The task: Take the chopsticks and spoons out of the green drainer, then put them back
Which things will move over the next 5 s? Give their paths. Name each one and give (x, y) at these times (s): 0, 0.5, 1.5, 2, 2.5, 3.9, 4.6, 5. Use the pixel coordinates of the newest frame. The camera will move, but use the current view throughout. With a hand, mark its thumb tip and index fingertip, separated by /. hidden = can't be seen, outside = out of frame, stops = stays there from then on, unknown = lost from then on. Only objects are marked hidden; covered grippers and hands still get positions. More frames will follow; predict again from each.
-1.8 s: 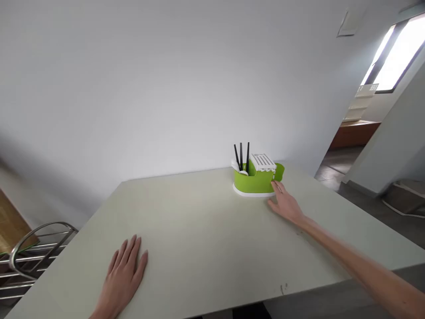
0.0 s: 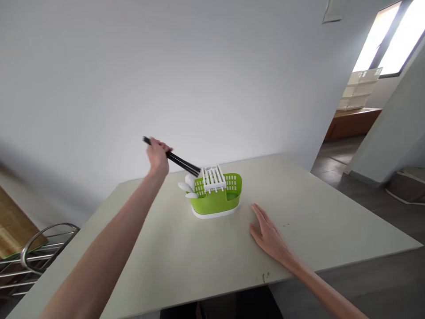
bunch of black chopsticks: (173, 158) (105, 220) (121, 245) (125, 252) (124, 250) (124, 253) (128, 252) (128, 248)
left hand: (150, 137)/(158, 143) (103, 193)/(86, 210) (131, 224)/(133, 228) (142, 227)/(133, 219) (141, 240)/(136, 226) (135, 251)/(141, 233) (138, 247)/(143, 230) (143, 241)/(148, 226)
right hand: (253, 223)/(252, 203) (253, 226)/(253, 209) (254, 230)/(252, 215) stops

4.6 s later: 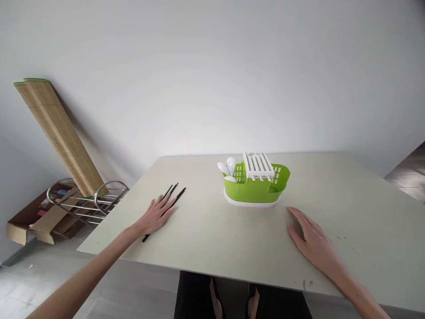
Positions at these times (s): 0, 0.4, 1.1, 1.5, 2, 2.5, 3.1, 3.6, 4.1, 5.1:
white soup spoon: (230, 179) (230, 179) (230, 179) (230, 179) (240, 176) (239, 178) (188, 185) (167, 225) (170, 219) (179, 201)
left hand: (172, 210)/(176, 198) (177, 207)/(181, 195) (241, 176)/(234, 164) (230, 178)/(230, 179) (235, 181)/(243, 170) (243, 180)/(244, 174) (185, 162)/(188, 162) (183, 207)/(188, 206) (192, 204)/(190, 198) (220, 168)/(212, 172)

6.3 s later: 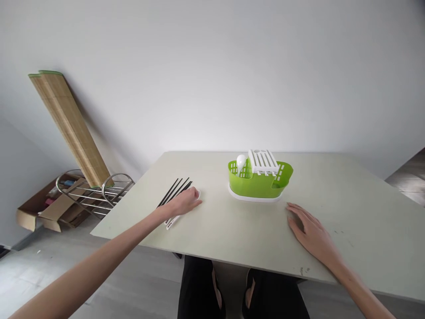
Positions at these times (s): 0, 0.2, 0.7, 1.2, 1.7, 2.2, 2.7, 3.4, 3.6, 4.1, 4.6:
green cutlery drainer: (259, 178) (259, 178) (259, 178) (259, 178) (259, 178) (259, 178) (259, 178) (259, 178) (261, 174) (221, 160) (191, 159)
white soup spoon: (183, 211) (186, 209) (185, 208) hidden hidden hidden (188, 199) stops
white soup spoon: (240, 163) (240, 163) (240, 163) (240, 160) (236, 153) (200, 193) (196, 209) (194, 207) stops
left hand: (202, 200)/(195, 200) (200, 205)/(196, 204) (202, 197)/(195, 196) (244, 167)/(235, 167) (240, 155)/(236, 160) (208, 183)/(205, 196) (202, 205)/(195, 213) (244, 172)/(243, 160) (278, 171)/(277, 153) (223, 152)/(225, 143) (188, 150)/(192, 142)

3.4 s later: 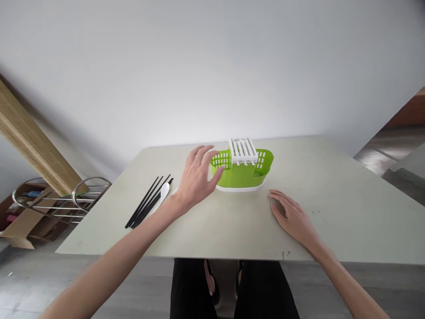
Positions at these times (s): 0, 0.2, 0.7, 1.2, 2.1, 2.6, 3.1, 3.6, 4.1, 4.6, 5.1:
green cutlery drainer: (242, 167) (242, 166) (202, 155) (170, 156) (168, 153) stops
left hand: (222, 167)/(221, 154) (257, 162)/(255, 144) (201, 146)/(203, 136) (163, 147)/(167, 138) (207, 235)/(211, 210) (207, 230)/(212, 206) (205, 227)/(211, 205) (205, 228)/(211, 206) (205, 231)/(210, 208) (164, 198)/(166, 184) (147, 208)/(139, 197)
right hand: (273, 205)/(268, 197) (273, 204)/(268, 196) (270, 205)/(266, 195) (270, 207)/(267, 198) (269, 205)/(266, 193) (267, 203)/(263, 189) (265, 202)/(261, 186) (266, 203)/(261, 188) stops

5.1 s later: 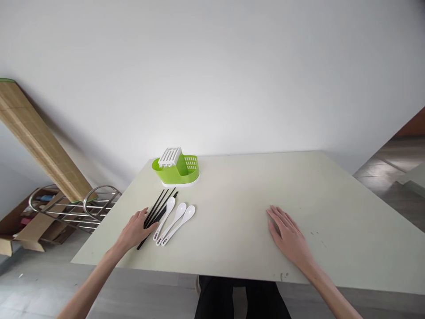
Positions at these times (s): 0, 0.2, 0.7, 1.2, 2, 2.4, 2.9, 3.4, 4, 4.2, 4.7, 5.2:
green cutlery drainer: (176, 168) (176, 168) (176, 168) (176, 168) (176, 168) (176, 168) (176, 168) (176, 168) (176, 168) (176, 168) (176, 168) (209, 164)
bunch of black chopsticks: (153, 215) (153, 215) (150, 211) (179, 208) (215, 219) stops
white soup spoon: (165, 216) (165, 216) (165, 216) (165, 216) (165, 216) (165, 216) (185, 208) (249, 216) (254, 210) (254, 210) stops
white soup spoon: (173, 222) (173, 222) (173, 222) (173, 222) (173, 222) (173, 222) (188, 209) (253, 217) (262, 215) (261, 217) (252, 221) (252, 221)
white soup spoon: (181, 222) (181, 222) (181, 222) (181, 222) (181, 222) (181, 222) (190, 209) (253, 219) (251, 225) (249, 227) (245, 231) (245, 231)
left hand: (156, 221)/(148, 210) (156, 221)/(149, 212) (145, 221)/(148, 219) (179, 216)/(178, 219) (212, 220)/(206, 212) (180, 226)/(159, 215) (186, 215)/(183, 219) (247, 221)/(243, 223) (249, 228)/(244, 221) (251, 233)/(245, 223) (170, 158)/(166, 149) (208, 156)/(206, 149)
right hand: (269, 225)/(266, 209) (269, 225)/(266, 209) (270, 224)/(266, 210) (270, 223)/(266, 209) (271, 222)/(266, 208) (271, 223)/(267, 208) (272, 222)/(267, 209) (274, 219)/(270, 205) stops

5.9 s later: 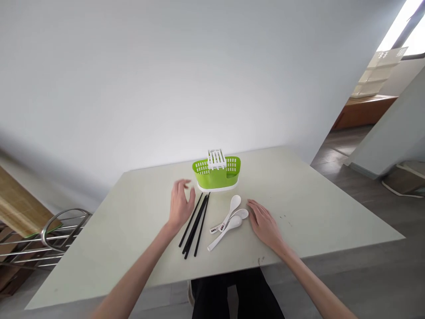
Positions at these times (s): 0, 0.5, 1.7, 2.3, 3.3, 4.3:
pair of black chopsticks: hidden hidden (192, 220) (192, 218) (184, 212) (204, 233)
left hand: (193, 188)/(192, 181) (185, 231)/(179, 226) (190, 231)/(183, 224) (192, 231)/(186, 227) (186, 220)/(183, 225) (203, 249)/(206, 255)
right hand: (251, 213)/(245, 203) (253, 211)/(248, 204) (253, 209)/(247, 205) (252, 211)/(247, 205) (252, 213)/(248, 206) (202, 211)/(204, 221)

